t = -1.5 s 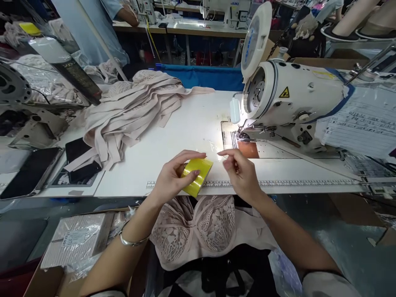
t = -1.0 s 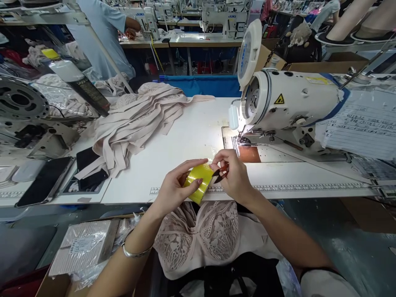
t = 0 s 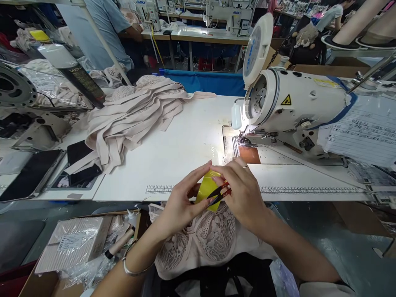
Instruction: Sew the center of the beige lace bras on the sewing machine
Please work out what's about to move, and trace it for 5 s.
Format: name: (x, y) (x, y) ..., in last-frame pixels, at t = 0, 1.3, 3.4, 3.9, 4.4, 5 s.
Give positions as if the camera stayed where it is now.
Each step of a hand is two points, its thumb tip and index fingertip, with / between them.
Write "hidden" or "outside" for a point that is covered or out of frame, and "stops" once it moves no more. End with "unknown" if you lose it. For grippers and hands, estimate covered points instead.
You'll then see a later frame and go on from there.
yellow tape roll: (210, 190) (214, 176) hidden hidden outside hidden
black thread snips: (220, 193) (230, 199) hidden hidden hidden (233, 162)
left hand: (212, 197)/(213, 165) (225, 204)/(223, 184) unknown
right hand: (220, 175)/(208, 169) (234, 191)/(222, 192) unknown

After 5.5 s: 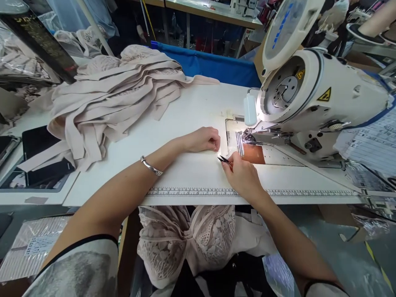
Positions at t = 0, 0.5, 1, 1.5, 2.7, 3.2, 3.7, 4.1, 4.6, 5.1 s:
black thread snips: (225, 160) (218, 157) (219, 156) (225, 151) (226, 167) (242, 180) (288, 188) (267, 182) (278, 178) (284, 177)
left hand: (216, 149)/(216, 152) (217, 150)/(216, 151) (218, 147)/(218, 147) (197, 113)/(198, 115) (199, 168)/(202, 172) (137, 192)/(138, 192) unknown
right hand: (225, 163)/(227, 163) (220, 160)/(220, 160) (219, 158)/(223, 158) (222, 156)/(226, 154) (232, 161)/(213, 153) (251, 175)/(235, 162) (281, 179)/(267, 171) (261, 172)/(249, 168) (276, 171)/(264, 165) (278, 169)/(268, 164)

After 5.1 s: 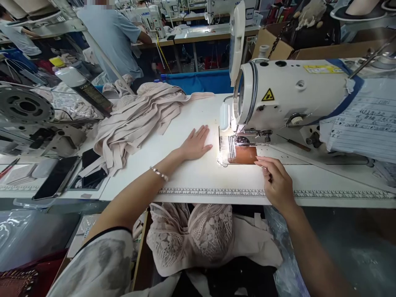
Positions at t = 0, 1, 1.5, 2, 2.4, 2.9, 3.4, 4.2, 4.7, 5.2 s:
black thread snips: (270, 176) (209, 212) (217, 215) (231, 220) (235, 197) (253, 169) (222, 168) (228, 175) (219, 173) (221, 185)
beige lace bra: hidden hidden hidden hidden (128, 120) (147, 157) (218, 174) (217, 175) (214, 177) (213, 180)
pile of beige lace bras: (137, 118) (137, 118) (146, 109) (139, 115) (132, 120) stops
left hand: (211, 144)/(208, 129) (129, 145)/(140, 148) (142, 114)/(137, 107) unknown
right hand: (264, 167)/(253, 163) (207, 214)/(200, 205) (229, 228)/(217, 217) (228, 208)/(213, 201) (224, 185)/(212, 181) (223, 171)/(214, 183) (215, 168)/(212, 175) (213, 170)/(215, 175) (213, 170)/(218, 176) (215, 182)/(221, 189)

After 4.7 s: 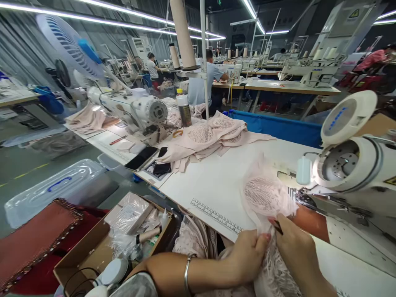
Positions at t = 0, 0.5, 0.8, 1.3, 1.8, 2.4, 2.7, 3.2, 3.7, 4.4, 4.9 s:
black thread snips: (278, 227) (274, 241) (299, 252) (350, 249) (315, 214) (313, 214) (311, 221) (302, 220) stops
beige lace bra: (271, 229) (269, 231) (278, 239) (321, 255) (305, 244) (306, 244) (303, 246) stops
left hand: (271, 230)/(270, 250) (268, 194)/(265, 203) (242, 168)/(242, 159) (296, 248)/(313, 231) (302, 228)/(299, 229) (297, 216)/(300, 210) (300, 227)/(299, 210) (302, 229)/(301, 209) (299, 228)/(302, 209) (299, 227)/(299, 205) (299, 223)/(299, 209)
right hand: (272, 219)/(273, 228) (268, 234)/(271, 245) (287, 244)/(287, 253) (345, 249)/(358, 267) (311, 211)/(308, 214) (308, 209)/(306, 215) (307, 215)/(308, 219) (310, 213)/(303, 207) (309, 218)/(299, 205) (310, 216)/(299, 206) (310, 219)/(299, 209)

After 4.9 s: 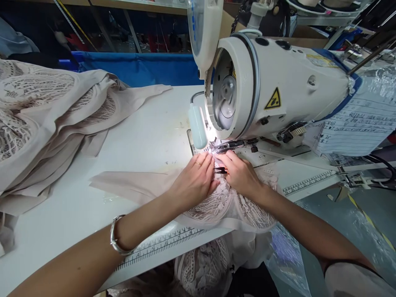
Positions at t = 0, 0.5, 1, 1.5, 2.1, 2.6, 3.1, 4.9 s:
black thread snips: (220, 171) (221, 168) (235, 173) (236, 175) (231, 169) (229, 167) (241, 173) (230, 163)
beige lace bra: (228, 197) (228, 194) (222, 190) (222, 187) (219, 180) (218, 175) (223, 177) (211, 167)
left hand: (219, 179)/(216, 163) (206, 173)/(215, 173) (213, 178)/(215, 172) (218, 182)/(217, 180) (220, 188)/(215, 168) (219, 185)/(212, 166) (221, 183)/(216, 164) (204, 163)/(212, 159)
right hand: (226, 165)/(216, 160) (223, 160)/(215, 159) (228, 171)/(230, 173) (238, 172)/(223, 160) (237, 166)/(216, 158) (232, 162)/(216, 159) (238, 171)/(231, 163) (235, 162)/(218, 157)

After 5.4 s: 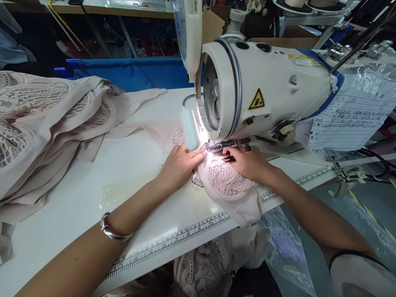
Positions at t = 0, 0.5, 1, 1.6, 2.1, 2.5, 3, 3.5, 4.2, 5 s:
black thread snips: (228, 158) (228, 152) (227, 167) (224, 167) (228, 171) (228, 171) (230, 170) (232, 173) stops
beige lace bra: (204, 163) (208, 162) (209, 165) (209, 167) (206, 171) (201, 170) (191, 171) (192, 170) (187, 167) (184, 163)
left hand: (195, 157)/(206, 156) (213, 176)/(212, 162) (204, 170)/(209, 159) (201, 165)/(211, 159) (211, 175)/(218, 166) (208, 166)/(210, 168) (210, 176)/(217, 177) (215, 179)/(215, 172) (208, 167)/(207, 163) (206, 168)/(206, 159)
right hand: (227, 158)/(224, 156) (225, 155)/(225, 155) (229, 159)/(213, 158) (227, 160)/(214, 161) (225, 161)/(216, 165) (230, 159)/(215, 164) (223, 161)/(213, 165) (223, 164)/(215, 168) (223, 162)/(212, 164) (223, 163)/(215, 168)

